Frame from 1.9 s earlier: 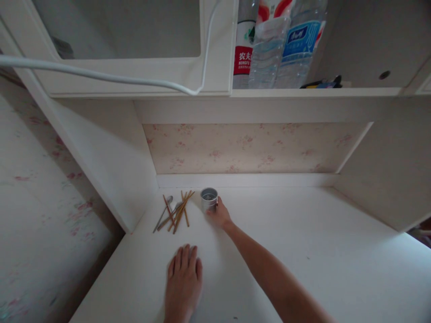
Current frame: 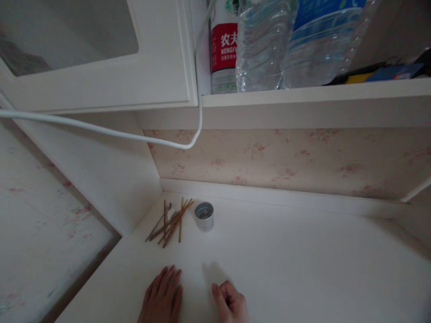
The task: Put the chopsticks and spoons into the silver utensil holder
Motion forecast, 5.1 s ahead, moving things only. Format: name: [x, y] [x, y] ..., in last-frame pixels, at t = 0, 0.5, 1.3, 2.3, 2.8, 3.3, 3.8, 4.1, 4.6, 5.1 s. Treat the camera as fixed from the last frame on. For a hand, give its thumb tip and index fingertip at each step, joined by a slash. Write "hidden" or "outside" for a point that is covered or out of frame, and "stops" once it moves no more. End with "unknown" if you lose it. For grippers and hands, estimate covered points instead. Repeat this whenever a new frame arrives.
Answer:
brown wooden chopstick: [165, 220] [165, 220] [165, 220] [165, 220] [165, 220] [165, 220] [165, 220] [165, 220] [165, 220] [162, 211]
long thin metal spoon: [159, 221] [159, 221] [159, 221] [159, 221] [159, 221] [159, 221] [159, 221] [159, 221] [159, 221] [166, 209]
left hand: [177, 289]/[180, 271] [178, 290]/[180, 271] [176, 294]/[180, 272] [176, 298]/[185, 276] [178, 293]/[185, 275] [185, 279]/[190, 269] [188, 275]/[195, 264] [187, 278]/[194, 266] [185, 279]/[191, 272] [169, 233]/[169, 226]
right hand: [213, 282]/[222, 303] [212, 286]/[219, 307] [208, 293]/[216, 316] [211, 291]/[218, 314] [208, 293]/[213, 310] [207, 293]/[213, 314] [202, 303]/outside [205, 298]/[211, 318] [205, 283]/[209, 288] [201, 228]/[206, 213]

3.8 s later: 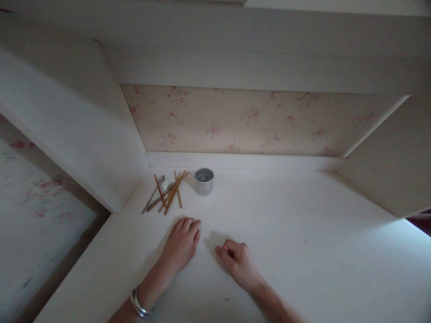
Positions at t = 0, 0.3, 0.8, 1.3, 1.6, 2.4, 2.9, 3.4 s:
brown wooden chopstick: hidden hidden hidden hidden hidden [197, 219] [216, 233] [215, 236]
brown wooden chopstick: [160, 191] [160, 191] [160, 191] [156, 185] [156, 183] [166, 216] [177, 222] [177, 223]
long thin metal spoon: [154, 194] [154, 194] [154, 194] [160, 182] [161, 181] [170, 217] [186, 220] [185, 221]
short metal spoon: [160, 197] [160, 197] [160, 197] hidden hidden [184, 223] [202, 238] [202, 240]
left hand: [198, 233]/[202, 223] [197, 235]/[201, 225] [196, 235]/[200, 230] [171, 201]/[169, 195] [177, 194]/[173, 185] [183, 242]/[191, 223] [207, 246]/[206, 229] [202, 249]/[206, 233]
right hand: [217, 248]/[225, 263] [219, 244]/[226, 257] [217, 233]/[219, 237] [205, 191]/[208, 177] [210, 195]/[213, 187] [231, 224]/[231, 218] [228, 213]/[232, 205] unknown

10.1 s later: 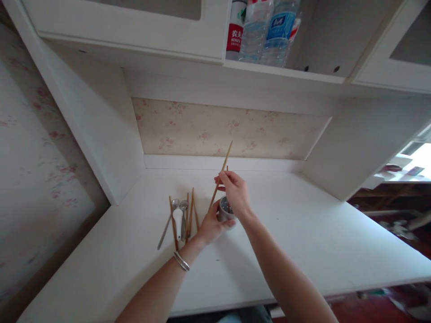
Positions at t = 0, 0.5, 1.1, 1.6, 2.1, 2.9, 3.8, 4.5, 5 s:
light wooden chopstick: [221, 175] [243, 178] [233, 188] stops
light wooden chopstick: hidden hidden hidden hidden hidden hidden [203, 208] [199, 189] [223, 177]
left hand: [235, 222]/[229, 204] [237, 225]/[228, 202] [237, 224]/[228, 202] [236, 225]/[230, 202] [228, 226]/[226, 205] [195, 210]/[190, 212] [199, 213]/[196, 217] [198, 191]/[198, 194] [223, 180]/[221, 182]
right hand: [222, 173]/[217, 176] [244, 180]/[240, 182] [234, 192]/[231, 193] [236, 196]/[234, 189] [224, 220]/[235, 195] [222, 220]/[231, 200] stops

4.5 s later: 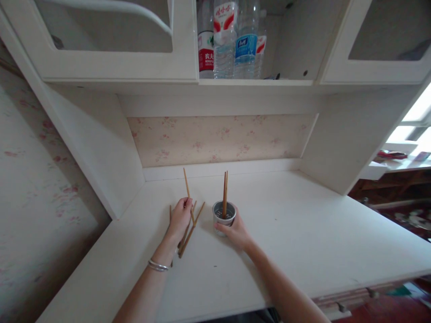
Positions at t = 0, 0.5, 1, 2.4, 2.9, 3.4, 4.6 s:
light wooden chopstick: [189, 196] [209, 182] [222, 194] [217, 192] [217, 192] [217, 192] hidden
light wooden chopstick: [188, 226] [188, 226] [188, 226] [188, 226] [178, 229] [182, 185] [221, 194]
left hand: [191, 198]/[193, 201] [213, 185]/[212, 187] [221, 201]/[221, 200] unknown
right hand: [216, 224]/[224, 204] [216, 225]/[224, 205] [216, 225]/[224, 203] [184, 217]/[185, 215] [182, 222]/[182, 218] [192, 190]/[193, 179] [227, 196]/[224, 198]

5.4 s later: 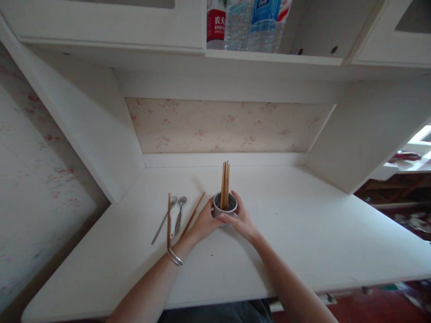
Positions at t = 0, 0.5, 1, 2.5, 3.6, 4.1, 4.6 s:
light wooden chopstick: [193, 215] [197, 206] [194, 214] [219, 182] [224, 185] [220, 183] [220, 183]
left hand: [231, 219]/[225, 198] [202, 212]/[204, 209] [198, 204]/[196, 208] [220, 183]/[221, 185] [224, 196]/[224, 190] [231, 215]/[223, 194] [231, 216]/[223, 196]
right hand: [223, 214]/[231, 192] [221, 214]/[228, 195] [221, 215]/[229, 196] [221, 217]/[228, 196] [223, 214]/[228, 195] [233, 212]/[242, 188] [166, 221]/[169, 220]

